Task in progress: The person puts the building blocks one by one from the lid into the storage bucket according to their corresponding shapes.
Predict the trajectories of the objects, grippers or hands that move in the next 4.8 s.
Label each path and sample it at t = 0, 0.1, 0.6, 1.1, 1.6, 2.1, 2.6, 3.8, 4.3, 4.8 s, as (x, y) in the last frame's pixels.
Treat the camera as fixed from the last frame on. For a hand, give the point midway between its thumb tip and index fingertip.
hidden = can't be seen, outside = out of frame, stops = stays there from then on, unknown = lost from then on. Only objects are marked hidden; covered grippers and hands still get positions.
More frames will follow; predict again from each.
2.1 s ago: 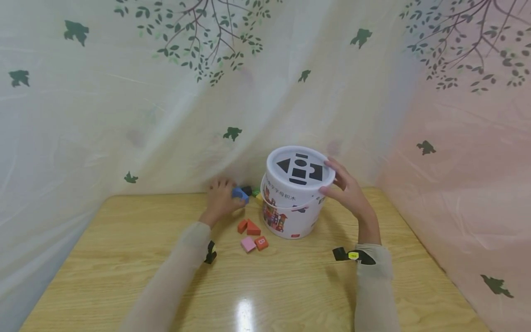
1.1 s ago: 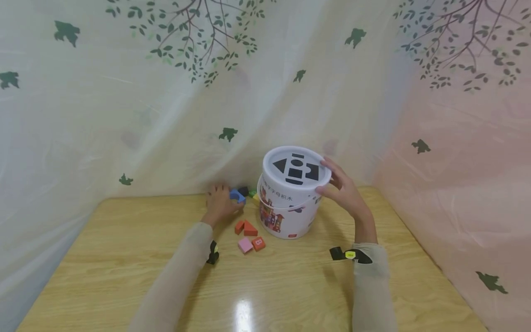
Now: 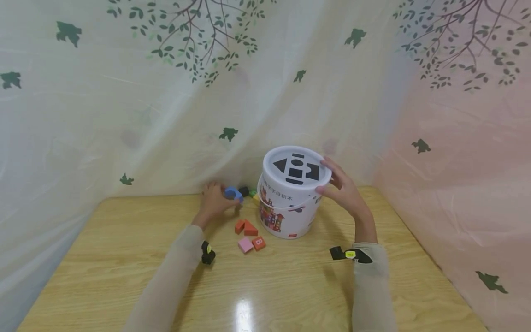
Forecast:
blue arch block: (234, 194) (234, 192) (237, 171) (254, 149) (293, 148) (312, 159) (316, 164) hidden hidden hidden
left hand: (235, 196) (234, 193) (236, 173) (253, 152) (292, 149) (311, 157) (316, 162) (313, 165) (311, 164) (294, 162)

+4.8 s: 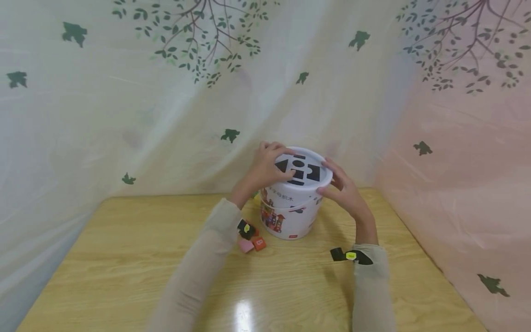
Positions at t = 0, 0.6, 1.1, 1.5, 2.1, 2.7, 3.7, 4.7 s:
small red rectangular block: (239, 227) (239, 227) (239, 227) (239, 227) (239, 226) (238, 223) (231, 197) (278, 151)
left hand: (295, 163) (254, 168) (237, 193) (237, 216) (238, 229) (235, 226) (227, 197) (271, 150)

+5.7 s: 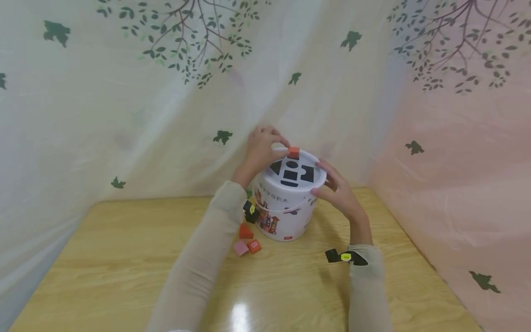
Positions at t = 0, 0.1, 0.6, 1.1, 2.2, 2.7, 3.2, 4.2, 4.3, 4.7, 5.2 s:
left hand: (289, 149) (290, 149) (291, 150) (290, 151) (270, 154) (248, 173) (240, 209) (251, 230) (252, 229) (253, 228) (248, 227)

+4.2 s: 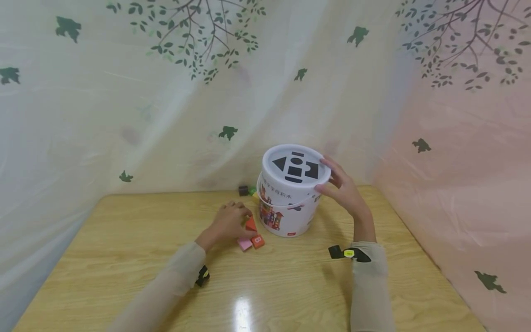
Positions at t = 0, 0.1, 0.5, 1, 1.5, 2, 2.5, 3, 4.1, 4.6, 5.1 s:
red triangular block: (251, 224) (251, 224) (251, 223) (246, 221) (237, 200) (240, 169) (248, 155) (267, 147) (281, 158) (282, 160) (282, 162)
left hand: (256, 226) (256, 225) (257, 224) (252, 223) (242, 203) (245, 170) (254, 156) (273, 148) (287, 159) stops

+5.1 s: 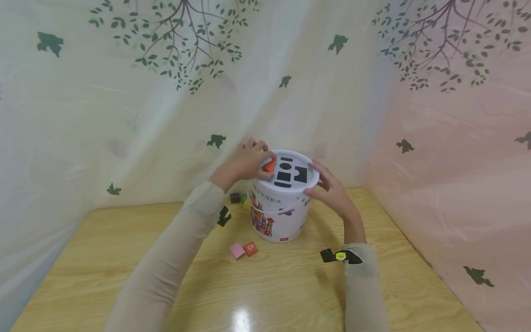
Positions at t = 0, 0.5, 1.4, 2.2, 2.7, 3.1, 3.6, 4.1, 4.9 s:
yellow cube block: (247, 204) (247, 204) (247, 204) (247, 204) (247, 204) (245, 203) (245, 206) (244, 207) (236, 213)
left hand: (275, 168) (275, 169) (262, 163) (244, 178) (247, 196) (248, 199) (250, 201) (248, 206) (236, 215)

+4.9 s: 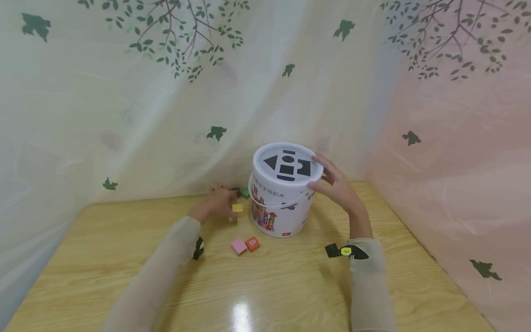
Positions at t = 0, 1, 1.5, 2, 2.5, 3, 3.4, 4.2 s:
yellow cube block: (237, 208) (229, 178) (255, 156) (280, 160) (289, 163) (289, 166) (286, 177) hidden
left hand: (237, 211) (226, 179) (251, 158) (277, 162) (286, 163) (287, 165) (287, 165) (275, 154)

